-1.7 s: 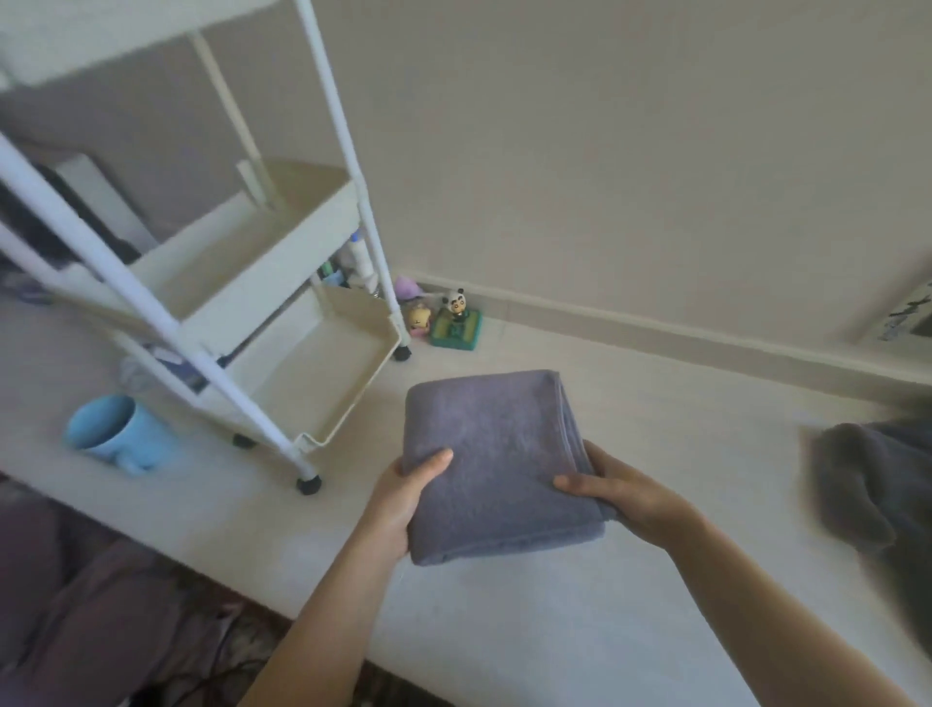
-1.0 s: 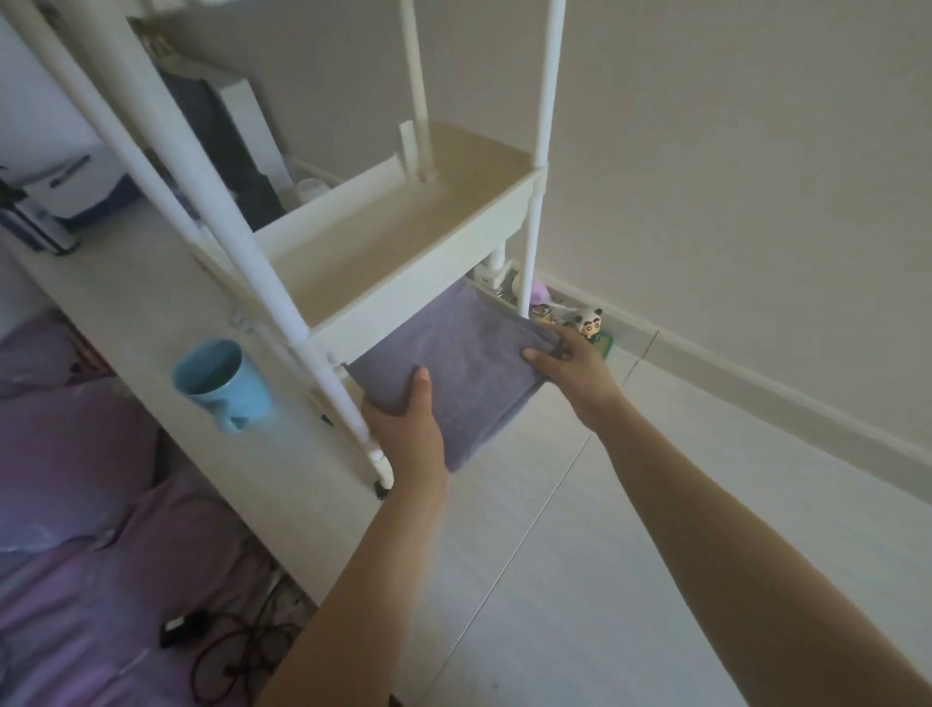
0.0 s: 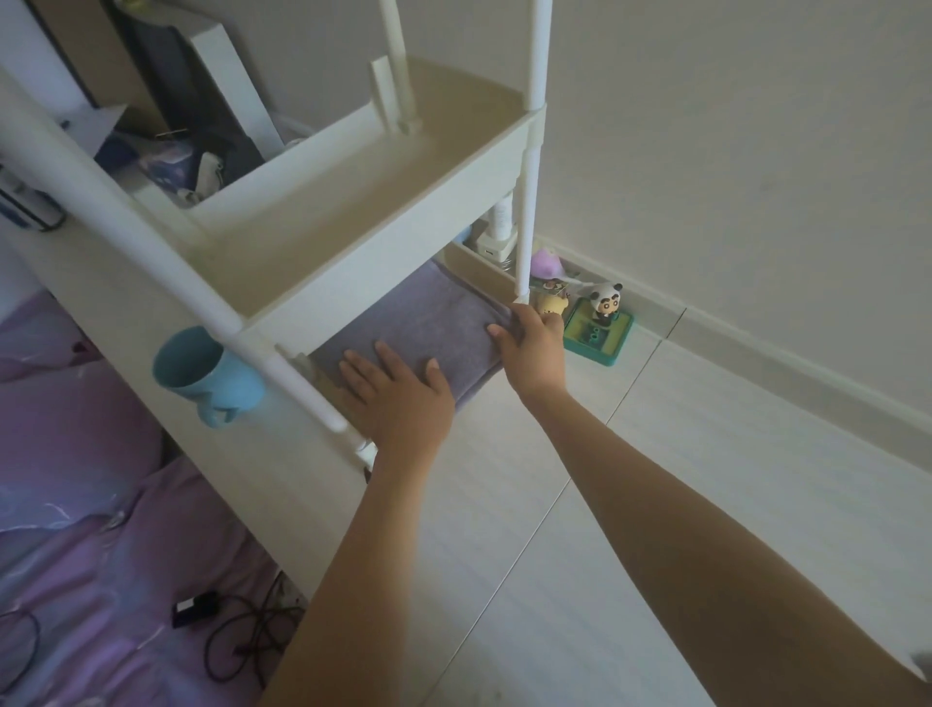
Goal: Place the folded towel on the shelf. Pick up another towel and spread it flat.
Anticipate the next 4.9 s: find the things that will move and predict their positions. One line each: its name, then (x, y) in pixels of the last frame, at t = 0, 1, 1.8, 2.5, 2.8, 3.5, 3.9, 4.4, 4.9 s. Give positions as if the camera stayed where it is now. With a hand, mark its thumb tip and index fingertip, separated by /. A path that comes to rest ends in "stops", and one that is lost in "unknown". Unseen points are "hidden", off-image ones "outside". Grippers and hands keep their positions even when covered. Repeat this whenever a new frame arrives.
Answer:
left hand: (426, 360)/(369, 341) (859, 578)/(842, 563) outside outside outside outside outside outside unknown
right hand: (493, 320)/(506, 302) outside outside unknown

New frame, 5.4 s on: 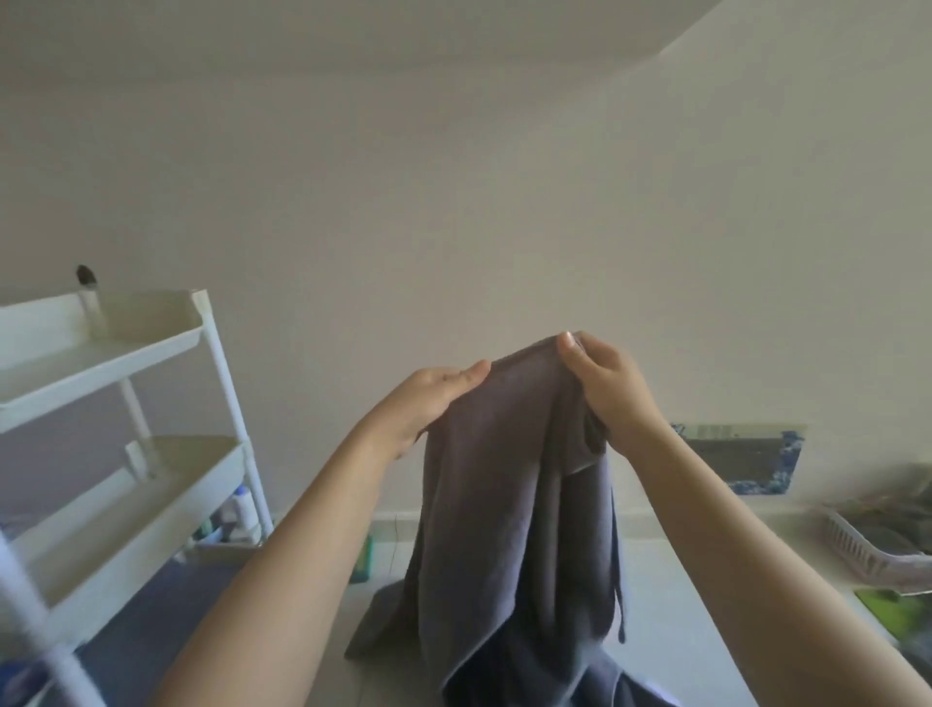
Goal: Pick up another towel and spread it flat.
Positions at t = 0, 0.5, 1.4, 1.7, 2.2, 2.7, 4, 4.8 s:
gray-purple towel with white tag: (510, 518) (481, 455) (505, 607) (508, 631) (485, 674) (473, 692) outside outside
gray-purple towel with white tag: (568, 682) (537, 645) hidden hidden hidden outside outside outside
left hand: (489, 362)/(496, 396) (410, 279)/(412, 311) (441, 518)/(415, 533) (450, 536)/(438, 545) (492, 609)/(480, 591) (568, 658)/(558, 628) (564, 586)/(539, 582) (506, 656)/(432, 619)
right hand: (557, 332)/(560, 371) (686, 260)/(664, 294) (579, 479)/(589, 510) (564, 510)/(569, 518) (539, 617)/(540, 594) (650, 662)/(690, 667) (680, 660)/(669, 655) outside/(622, 703)

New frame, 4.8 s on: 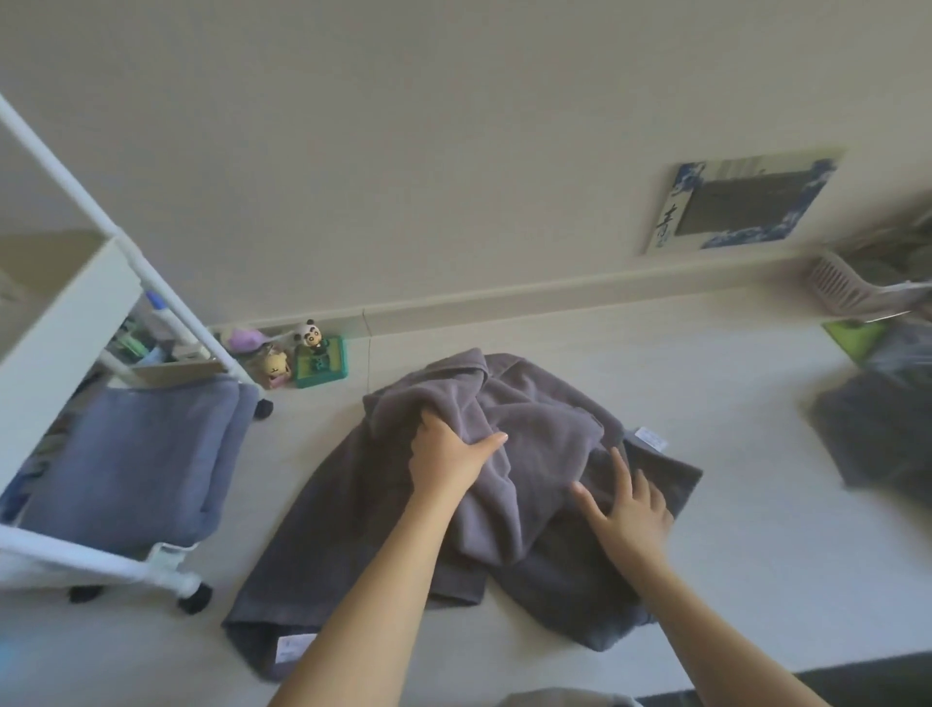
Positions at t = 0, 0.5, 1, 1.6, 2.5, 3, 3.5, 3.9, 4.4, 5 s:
gray-purple towel with white tag: (400, 503) (438, 493) (619, 464) (776, 390) (776, 390) (776, 390) (776, 390) (776, 390) (776, 390) (562, 468)
gray-purple towel with white tag: (597, 547) (628, 552) (847, 460) outside (901, 442) outside (902, 450) (887, 469) (915, 456) (915, 456)
left hand: (508, 430)/(426, 407) (522, 416)/(473, 363) (845, 386)/(808, 346) outside outside/(904, 392) outside outside outside (689, 359)/(662, 352) (518, 483)/(503, 464)
right hand: (575, 481)/(615, 448) (644, 500)/(670, 445) (897, 405)/outside outside outside outside outside outside (783, 389)/(755, 368) (594, 421)/(602, 389)

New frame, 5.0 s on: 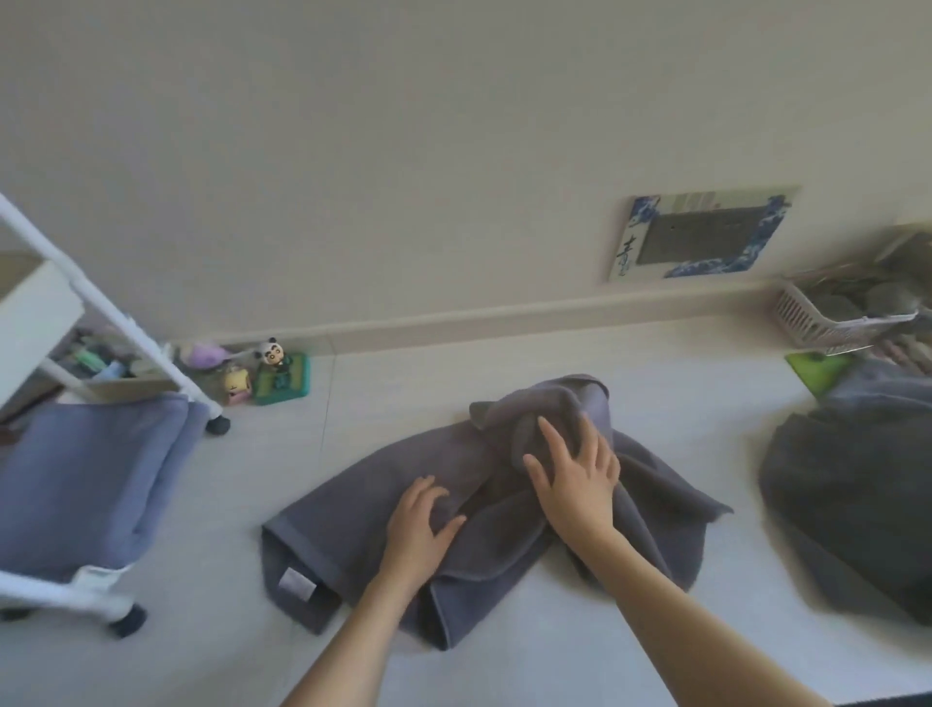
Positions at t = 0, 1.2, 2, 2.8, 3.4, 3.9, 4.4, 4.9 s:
gray-purple towel with white tag: (488, 503) (351, 471) (406, 480) (419, 506) (407, 520) (403, 525) (402, 517) (425, 518)
left hand: (459, 513)/(447, 493) (284, 381)/(274, 372) (327, 519)/(318, 503) (239, 594)/(201, 607) (211, 609)/(197, 623) (332, 580)/(315, 546) (401, 541)/(384, 510) (454, 478)/(434, 458)
right hand: (531, 453)/(543, 420) (363, 360)/(366, 349) (379, 536)/(388, 502) (389, 586)/(395, 547) (396, 594)/(391, 544) (386, 611)/(383, 566) (460, 552)/(468, 524) (560, 467)/(570, 441)

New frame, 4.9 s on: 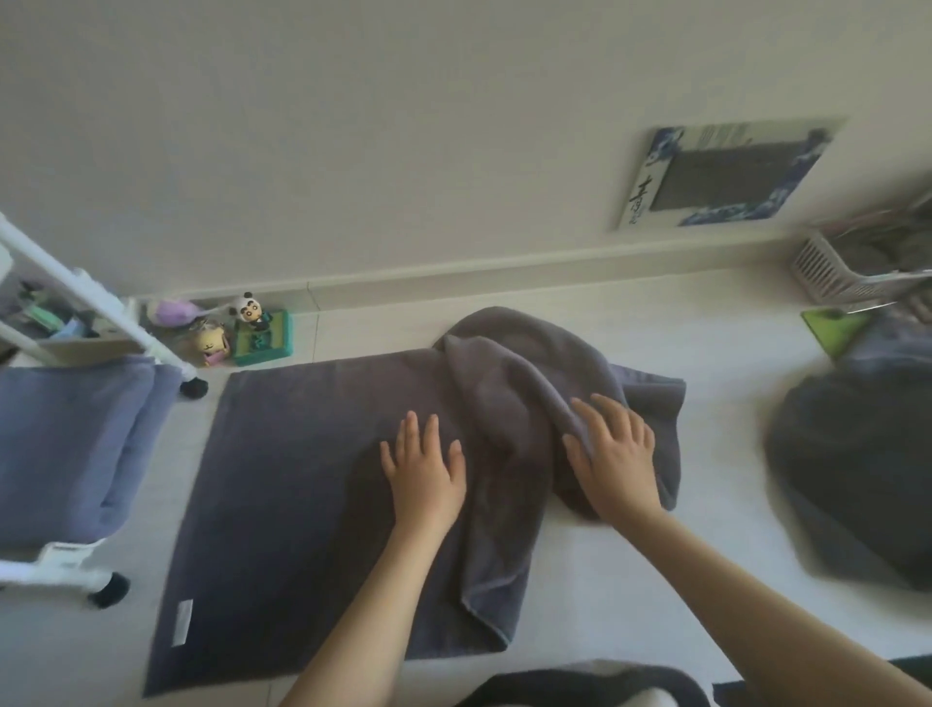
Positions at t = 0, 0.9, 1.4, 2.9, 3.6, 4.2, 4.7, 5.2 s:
gray-purple towel with white tag: (422, 488) (505, 399) (585, 409) (838, 418) outside (676, 432) (525, 477) (494, 470)
left hand: (453, 442)/(431, 419) (677, 283)/(672, 291) (772, 278)/(763, 291) outside outside (627, 151)/(650, 165) (394, 316)/(393, 312) (389, 345)/(380, 356)
right hand: (567, 431)/(577, 403) (697, 322)/(711, 281) (803, 267)/(798, 263) outside outside (832, 237)/(813, 284) (377, 414)/(383, 419) (450, 372)/(449, 353)

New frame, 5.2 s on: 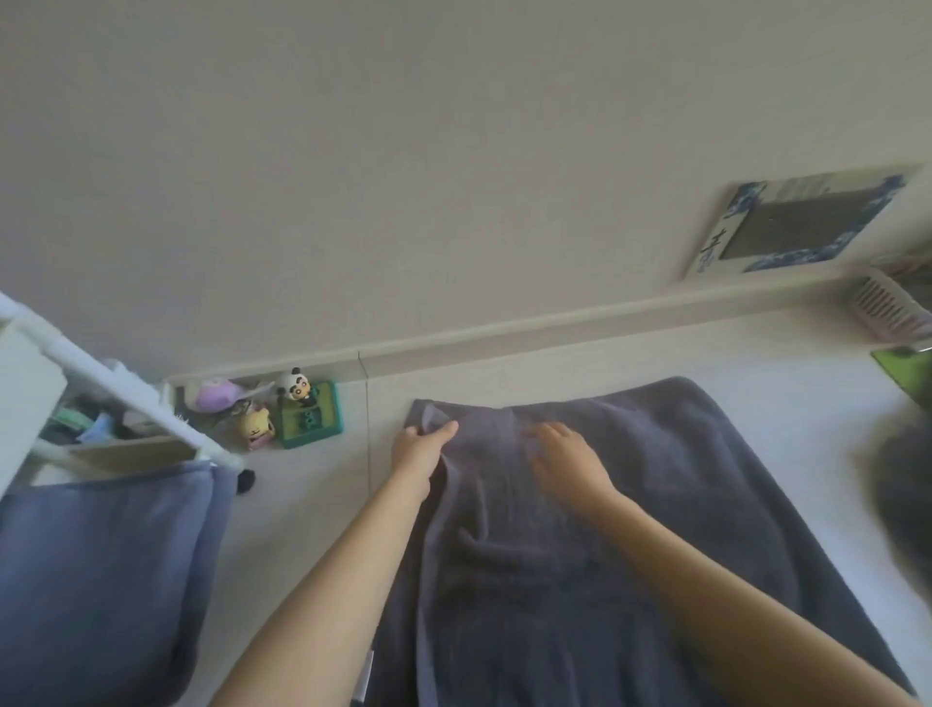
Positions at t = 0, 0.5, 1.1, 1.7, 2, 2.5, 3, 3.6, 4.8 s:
gray-purple towel with white tag: (597, 561) (575, 554) (563, 519) (565, 492) (567, 480) (579, 500) (576, 530) (574, 537) (561, 589)
left hand: (458, 422)/(443, 431) (415, 419)/(412, 431) (378, 435)/(378, 457) (360, 438)/(355, 457) (360, 441)/(359, 459) (384, 426)/(372, 444) (467, 555)/(444, 577) (451, 616)/(436, 621) outside
right hand: (533, 450)/(524, 427) (547, 446)/(593, 449) (665, 437)/(709, 361) (621, 353)/(641, 351) (615, 339)/(628, 339) (624, 361)/(628, 346) (649, 493)/(647, 466) (740, 526)/(715, 541) (664, 668)/(691, 706)

